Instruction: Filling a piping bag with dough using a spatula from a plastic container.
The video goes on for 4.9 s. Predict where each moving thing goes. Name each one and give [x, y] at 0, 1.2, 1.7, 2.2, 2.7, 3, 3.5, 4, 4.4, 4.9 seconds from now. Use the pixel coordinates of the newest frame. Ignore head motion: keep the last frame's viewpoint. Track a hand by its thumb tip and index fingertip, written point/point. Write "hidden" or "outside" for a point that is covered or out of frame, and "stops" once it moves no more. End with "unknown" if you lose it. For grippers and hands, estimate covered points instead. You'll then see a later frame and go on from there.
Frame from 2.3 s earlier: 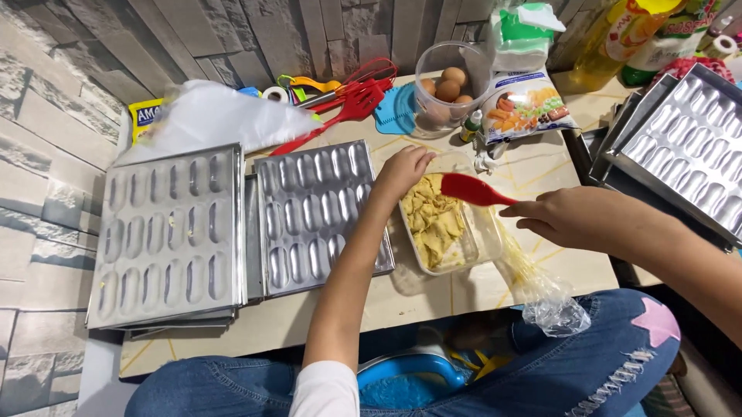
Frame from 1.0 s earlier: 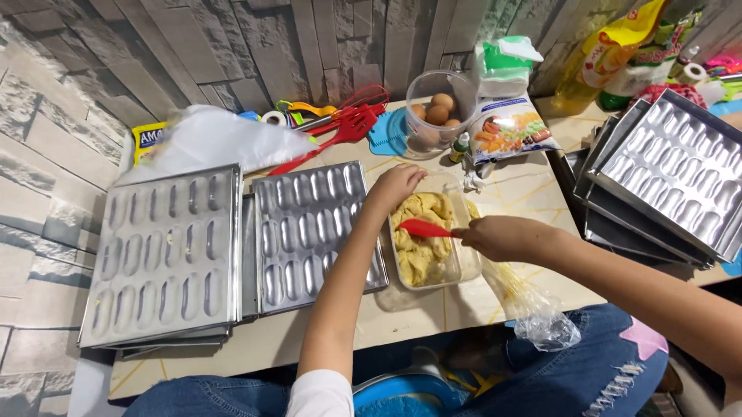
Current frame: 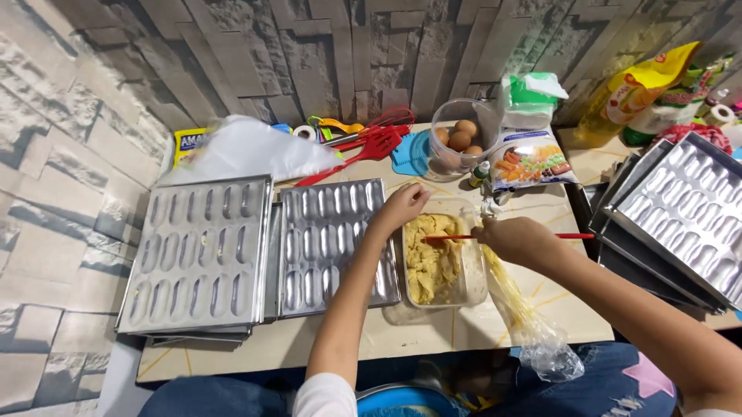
red silicone spatula: [475, 237] [464, 264] [478, 257] [464, 218] [466, 243] [466, 255] [478, 264] [521, 223] [537, 285] [700, 230]
clear plastic container of dough: [443, 254] [454, 257] [454, 258] [456, 263] [457, 265] [456, 263] [461, 259] [472, 248] [473, 248] [478, 245]
clear piping bag with dough residue: [524, 319] [524, 319] [524, 319] [524, 319] [524, 319] [524, 319] [524, 319] [524, 319] [524, 319] [702, 314]
left hand: [430, 198]/[421, 201] [443, 314]/[418, 250] [444, 314]/[419, 262] [443, 311]/[417, 279] [443, 311]/[415, 253] [443, 310]/[416, 252] [442, 309]/[421, 252] [444, 287]/[424, 254] [434, 265]/[426, 238] [442, 268]/[432, 238]
right hand: [501, 237]/[478, 233] [476, 271]/[467, 272] [473, 261]/[475, 254] [471, 210]/[474, 213] [471, 240]/[469, 243] [466, 251]/[466, 258] [469, 264]/[466, 268] [507, 224]/[514, 225] [498, 301]/[518, 290] [650, 239]/[661, 234]

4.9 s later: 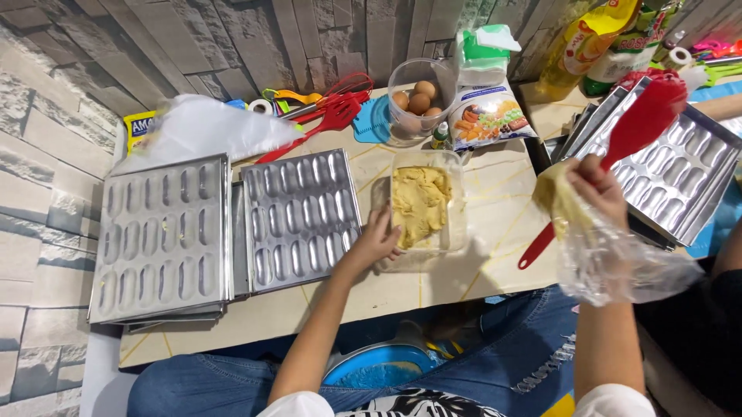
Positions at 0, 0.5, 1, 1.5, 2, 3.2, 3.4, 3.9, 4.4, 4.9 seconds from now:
red silicone spatula: [601, 169] [526, 150] [397, 220] [437, 263] [433, 265] [422, 257] stops
clear plastic container of dough: [425, 204] [484, 207] [506, 200] stops
clear piping bag with dough residue: [597, 243] [553, 228] [403, 255] [398, 272] [395, 273] [383, 275] [384, 282] [388, 270] [390, 269] [397, 263]
left hand: [400, 230]/[390, 202] [470, 229]/[459, 203] [388, 289]/[375, 262] [406, 335]/[392, 300] [395, 318]/[396, 317] [386, 302]/[381, 289] [372, 291]/[372, 287] [356, 245]/[359, 247] [362, 258]/[371, 273] [361, 236]/[367, 238]
right hand: [575, 181]/[584, 175] [510, 166]/[531, 160] [407, 235]/[405, 224] [439, 264]/[443, 243] [438, 268]/[441, 244] [405, 279]/[409, 278] [406, 276]/[406, 263] [424, 252]/[415, 259] [426, 225]/[421, 231] [423, 229]/[418, 233]

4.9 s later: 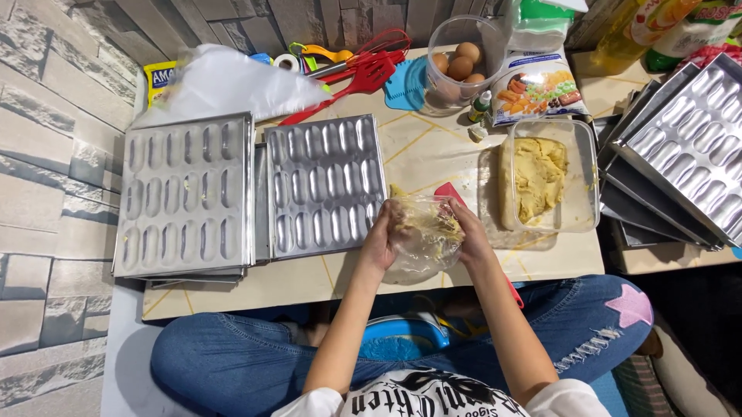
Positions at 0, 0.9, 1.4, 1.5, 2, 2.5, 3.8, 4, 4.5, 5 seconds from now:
red silicone spatula: [464, 205] [464, 205] [464, 205] [464, 205] [464, 205] [464, 205] [500, 232] [488, 244] [492, 234] [550, 279]
clear piping bag with dough residue: [422, 235] [423, 236] [421, 232] [419, 231] [424, 228] [430, 235] [446, 245] stops
left hand: [387, 204]/[392, 207] [396, 206]/[406, 208] [383, 208]/[392, 204] [381, 209]/[389, 207] [405, 212]/[409, 219] [393, 187]/[418, 197] [384, 234]/[370, 226] [396, 210]/[388, 218] [474, 211]/[456, 204] [517, 210]/[538, 181]
right hand: [454, 202]/[447, 205] [467, 204]/[441, 204] [464, 241]/[453, 228] [462, 233]/[447, 222] [460, 201]/[440, 199] [473, 224]/[456, 216] [514, 255]/[519, 250] [509, 250]/[512, 238] [501, 257]/[507, 245] [568, 321]/[564, 319]

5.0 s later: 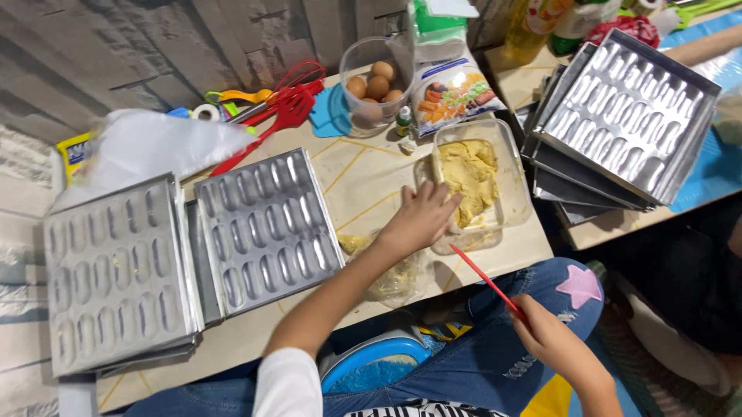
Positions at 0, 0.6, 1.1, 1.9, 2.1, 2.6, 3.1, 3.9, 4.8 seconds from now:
red silicone spatula: [489, 281] [569, 247] [506, 195] [476, 195] [472, 197] [467, 181] [460, 184] [499, 208] [463, 203]
left hand: [445, 221]/[456, 190] [463, 190]/[453, 152] [428, 182]/[429, 145] [443, 224]/[427, 158] [448, 222]/[434, 159] [454, 221]/[437, 160] [452, 220]/[439, 160] [456, 219]/[439, 162] [459, 216]/[442, 154]
right hand: [513, 319]/[510, 318] [588, 281]/[581, 257] [527, 199]/[501, 194] [475, 198]/[473, 199] [486, 197]/[481, 193] [497, 180]/[486, 190] [477, 190]/[471, 191] [518, 212]/[511, 215] [476, 203]/[469, 209]

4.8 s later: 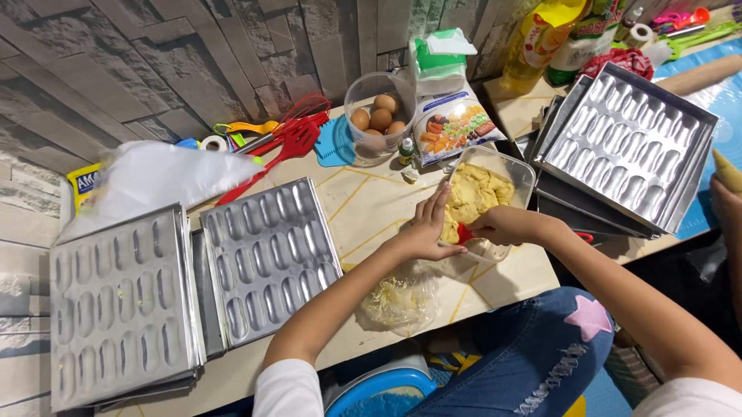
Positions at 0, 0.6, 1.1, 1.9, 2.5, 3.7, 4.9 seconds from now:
red silicone spatula: [470, 233] [498, 233] [516, 226] [517, 240] [467, 234] [503, 236] [472, 214]
right hand: [483, 233]/[476, 239] [501, 233]/[491, 230] [518, 231]/[527, 221] [508, 238]/[523, 243] [475, 232]/[476, 234] [497, 242]/[497, 233] [492, 214]/[485, 221]

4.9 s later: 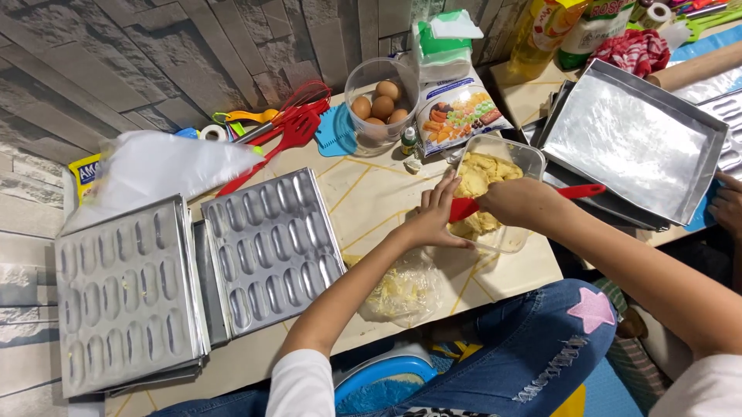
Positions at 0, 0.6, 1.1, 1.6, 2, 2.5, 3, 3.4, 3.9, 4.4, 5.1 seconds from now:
red silicone spatula: [478, 205] [534, 213] [519, 226] [499, 222] [521, 220] [524, 234] [521, 240] [519, 247] [516, 261] [528, 247] [520, 233]
left hand: [474, 244]/[461, 177] [473, 246]/[463, 183] [469, 241]/[463, 181] [469, 239]/[460, 178] [466, 244]/[460, 181] [472, 240]/[456, 173] [468, 242]/[457, 173] [464, 239]/[454, 173] [463, 240]/[454, 173] [447, 249]/[454, 174] [424, 240]/[451, 177]
right hand: [498, 205]/[491, 213] [563, 207]/[556, 216] [518, 224]/[527, 227] [496, 229]/[501, 225] [535, 224]/[522, 207] [541, 245]/[536, 227] [538, 252]/[549, 229] [539, 259]/[554, 242] [537, 285]/[537, 267] [561, 256]/[545, 250] [538, 236]/[529, 231]

